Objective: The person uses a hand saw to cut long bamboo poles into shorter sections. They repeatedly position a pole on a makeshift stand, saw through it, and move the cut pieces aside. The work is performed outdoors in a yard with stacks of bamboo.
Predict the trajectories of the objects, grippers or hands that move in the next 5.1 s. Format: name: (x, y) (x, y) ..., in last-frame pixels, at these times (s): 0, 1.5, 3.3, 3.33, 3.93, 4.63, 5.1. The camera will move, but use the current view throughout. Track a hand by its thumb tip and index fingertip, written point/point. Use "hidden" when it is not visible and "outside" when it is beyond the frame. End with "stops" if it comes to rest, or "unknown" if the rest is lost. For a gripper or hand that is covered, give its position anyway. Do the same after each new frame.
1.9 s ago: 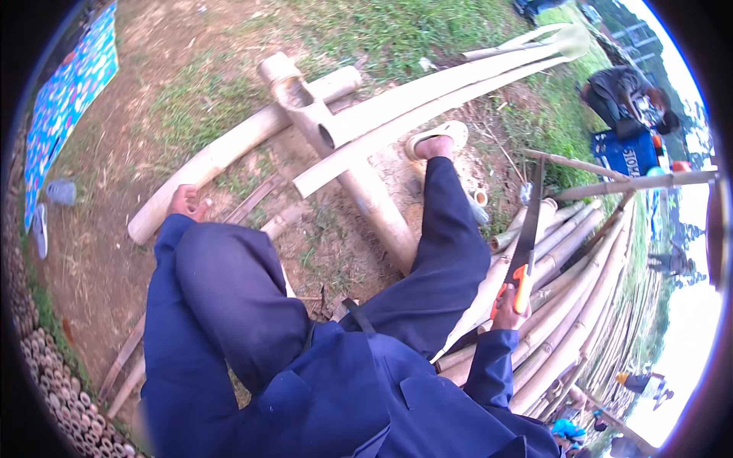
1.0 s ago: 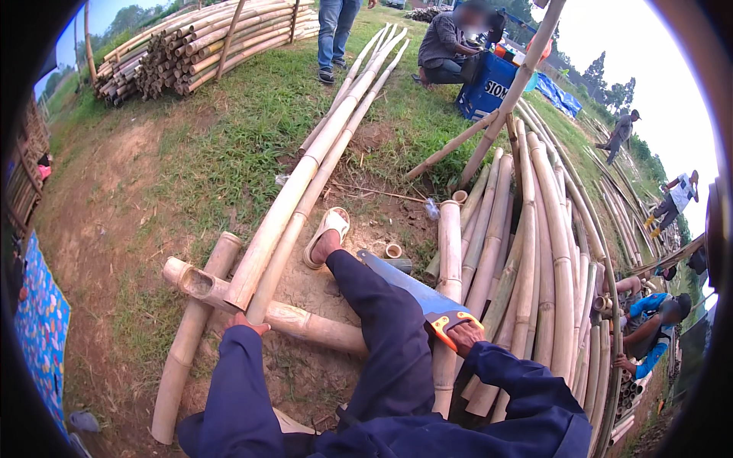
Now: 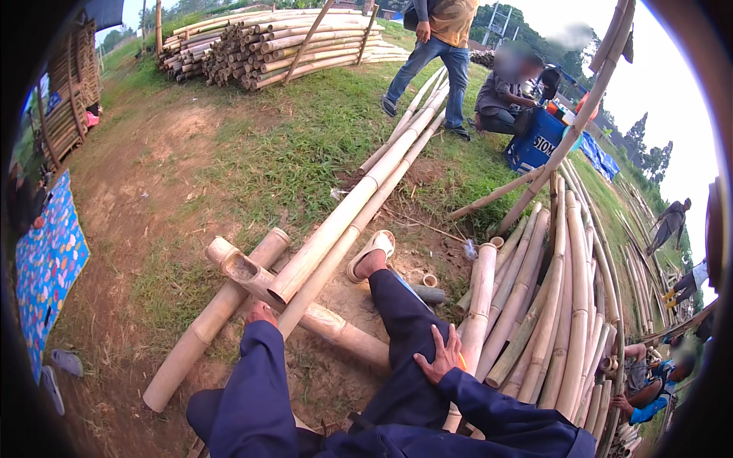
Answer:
long slender bamboo pole: (364, 218) (359, 222) (354, 241) (354, 241) (352, 243) (299, 200) (294, 196)
left hand: (274, 306)/(265, 306) (306, 329)/(280, 316) (271, 375)/(259, 362) (271, 376)/(259, 364) (279, 376)/(264, 363) (193, 321)/(181, 300) (180, 323)/(169, 302)

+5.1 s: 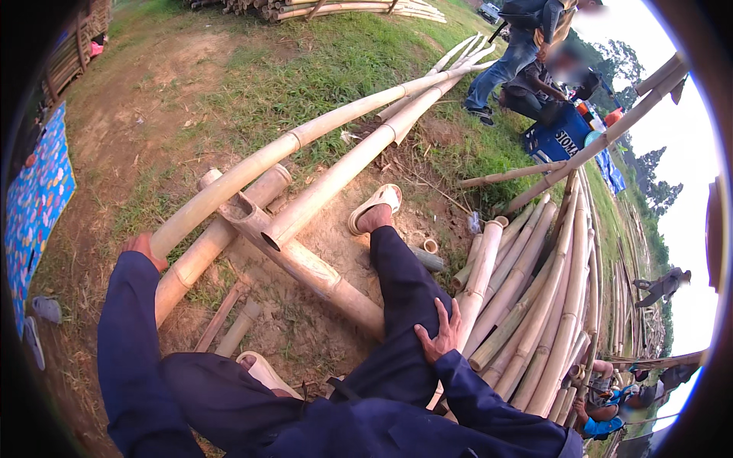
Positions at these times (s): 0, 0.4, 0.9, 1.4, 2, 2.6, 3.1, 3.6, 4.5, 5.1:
long slender bamboo pole: (307, 133) (315, 168) (294, 191) (264, 235) (217, 276) (196, 300) (286, 198) stops
thin split bamboo measuring strip: (218, 321) (218, 321) (218, 321) (218, 321) (218, 321) (218, 321) (218, 321) (173, 407) (160, 437) (142, 404)
left hand: (162, 264)/(152, 240) (193, 307)/(184, 288) (165, 366)/(156, 353) (103, 403)/(85, 379) (237, 272)/(225, 255) (139, 417)/(123, 394) (169, 404)/(154, 397) (194, 375)/(192, 370) (197, 405)/(181, 396) (157, 397)/(146, 392)
right hand: (417, 328)/(439, 299) (417, 329)/(439, 299) (419, 327)/(440, 297) (422, 323)/(440, 293) (425, 314)/(442, 286) (425, 310)/(442, 280) (425, 309)/(442, 279) (351, 291)/(355, 255) (261, 296)/(242, 286) (243, 295)/(211, 289)

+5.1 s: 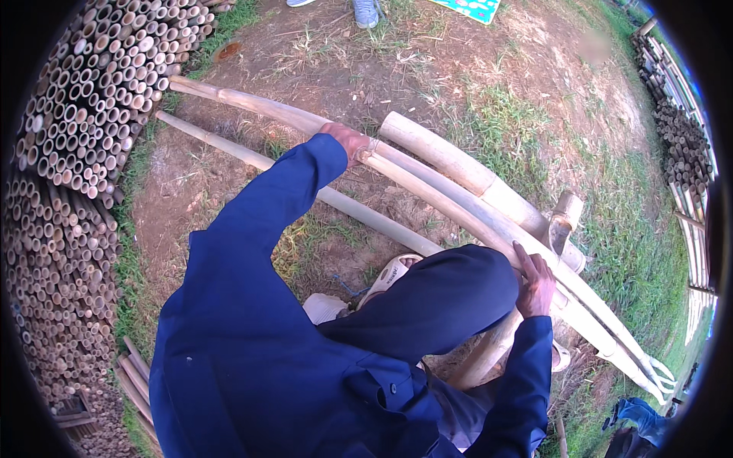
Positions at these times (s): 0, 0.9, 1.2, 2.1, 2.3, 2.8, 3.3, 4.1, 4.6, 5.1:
thin split bamboo measuring strip: (364, 152) (510, 209) (506, 213) (488, 197) (483, 192) (478, 190) (479, 192) (473, 189) (485, 188) (391, 152)
left hand: (356, 162)/(361, 148) (383, 157)/(384, 136) (380, 154)/(381, 138) (376, 161)/(386, 143) (378, 161)/(391, 141) (377, 164)/(390, 141) (375, 164)/(391, 141) (373, 163)/(392, 141) (445, 208)/(469, 168) (486, 237)/(490, 221)
right hand: (511, 273)/(517, 244) (508, 236)/(512, 216) (503, 235)/(507, 215) (501, 239)/(506, 219) (502, 239)/(506, 218) (503, 239)/(507, 219) (502, 240)/(508, 219) (502, 246)/(511, 218) (509, 246)/(519, 219) (518, 254)/(523, 222)

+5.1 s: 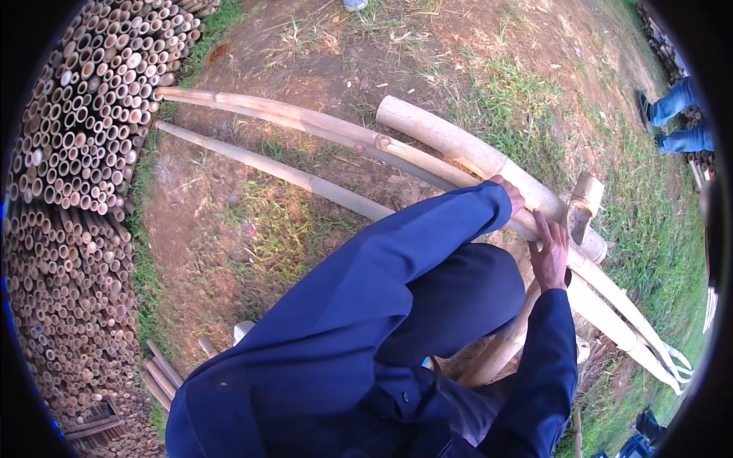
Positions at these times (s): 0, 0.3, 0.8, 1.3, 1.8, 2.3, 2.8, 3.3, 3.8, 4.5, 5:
hand saw with orange handle: hidden hidden hidden hidden hidden (480, 454) (480, 454) (488, 427) (497, 425) outside (513, 446)
thin split bamboo measuring strip: (384, 143) (352, 128) (345, 117) (349, 113) (463, 176) (466, 177) (475, 177) (469, 162) (483, 177) (475, 163) (481, 170)
left hand: (497, 227)/(501, 209) (459, 206)/(464, 186) (465, 203)/(465, 173) (475, 199)/(472, 167) (439, 200)/(454, 163) (440, 193)/(449, 160) (436, 182)/(442, 151) (440, 178)/(445, 148) (442, 180)/(446, 153) (442, 171)/(445, 144) (446, 172)/(449, 145)
right hand: (533, 244)/(537, 210) (503, 222)/(502, 187) (511, 209)/(504, 178) (509, 202)/(502, 172) (485, 198)/(477, 178) (486, 209)/(496, 179) (503, 432)/(515, 434) (458, 413)/(467, 426) (461, 416)/(456, 418) (501, 456)/(498, 455) (470, 444)/(479, 447)

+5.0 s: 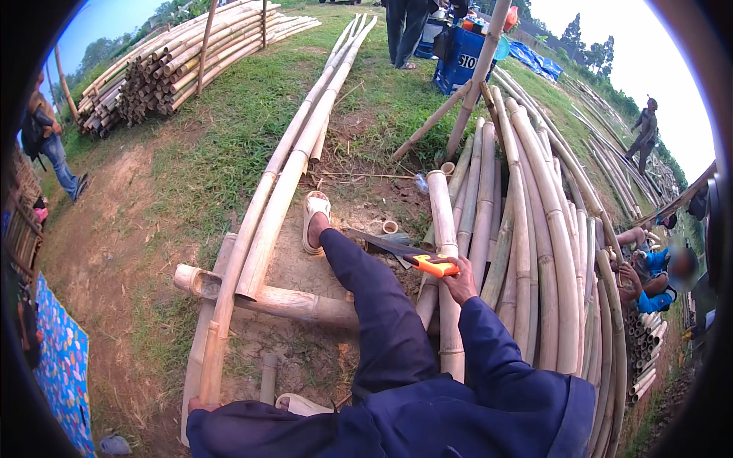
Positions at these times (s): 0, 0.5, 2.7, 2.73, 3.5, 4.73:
hand saw with orange handle: (410, 254) (398, 245) (208, 384) (207, 384) (203, 381) (203, 379)
thin split bamboo measuring strip: (208, 372) (211, 377) (203, 440) (201, 441) (184, 456) outside
left hand: (217, 401)/(200, 398) (223, 407)/(206, 405) (215, 390)/(202, 388) (215, 392)/(202, 389) (193, 392)/(189, 396) (195, 402)/(191, 400)
right hand: (446, 274)/(447, 261) (431, 253)/(429, 250) (297, 321)/(304, 322) (296, 321)/(303, 322) (292, 319)/(302, 321) (292, 312)/(303, 316)

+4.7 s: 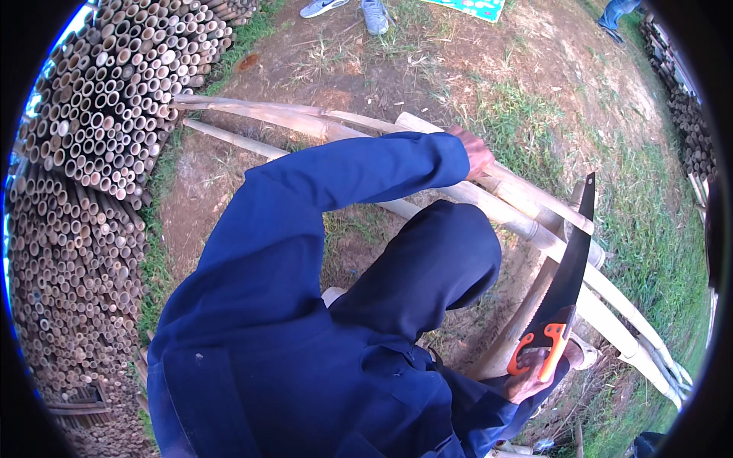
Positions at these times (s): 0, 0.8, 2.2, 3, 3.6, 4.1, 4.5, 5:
hand saw with orange handle: (565, 289) (567, 291) (557, 301) (534, 292) (524, 301) (549, 262) (529, 287) (519, 313)
long slender bamboo pole: (495, 210) (495, 210) (495, 210) (495, 210) (575, 241) (598, 250) (561, 235) (561, 233)
thin split bamboo measuring strip: (389, 127) (386, 123) (470, 180) (459, 176) (453, 179) (361, 132) (268, 97) (268, 97)
left hand: (472, 168)/(474, 163) (465, 164)/(468, 158) (460, 184)/(457, 163) (459, 198)/(464, 166) (456, 207)/(459, 168) (461, 202)/(484, 162) (436, 198)/(450, 173) (436, 198)/(449, 173)
right hand: (543, 351)/(533, 356) (543, 350)/(536, 352) (521, 348)/(529, 339) (500, 343)/(505, 339) (492, 353)/(501, 344) (517, 311)/(521, 309) (491, 345)/(489, 350) (480, 368)/(483, 365)

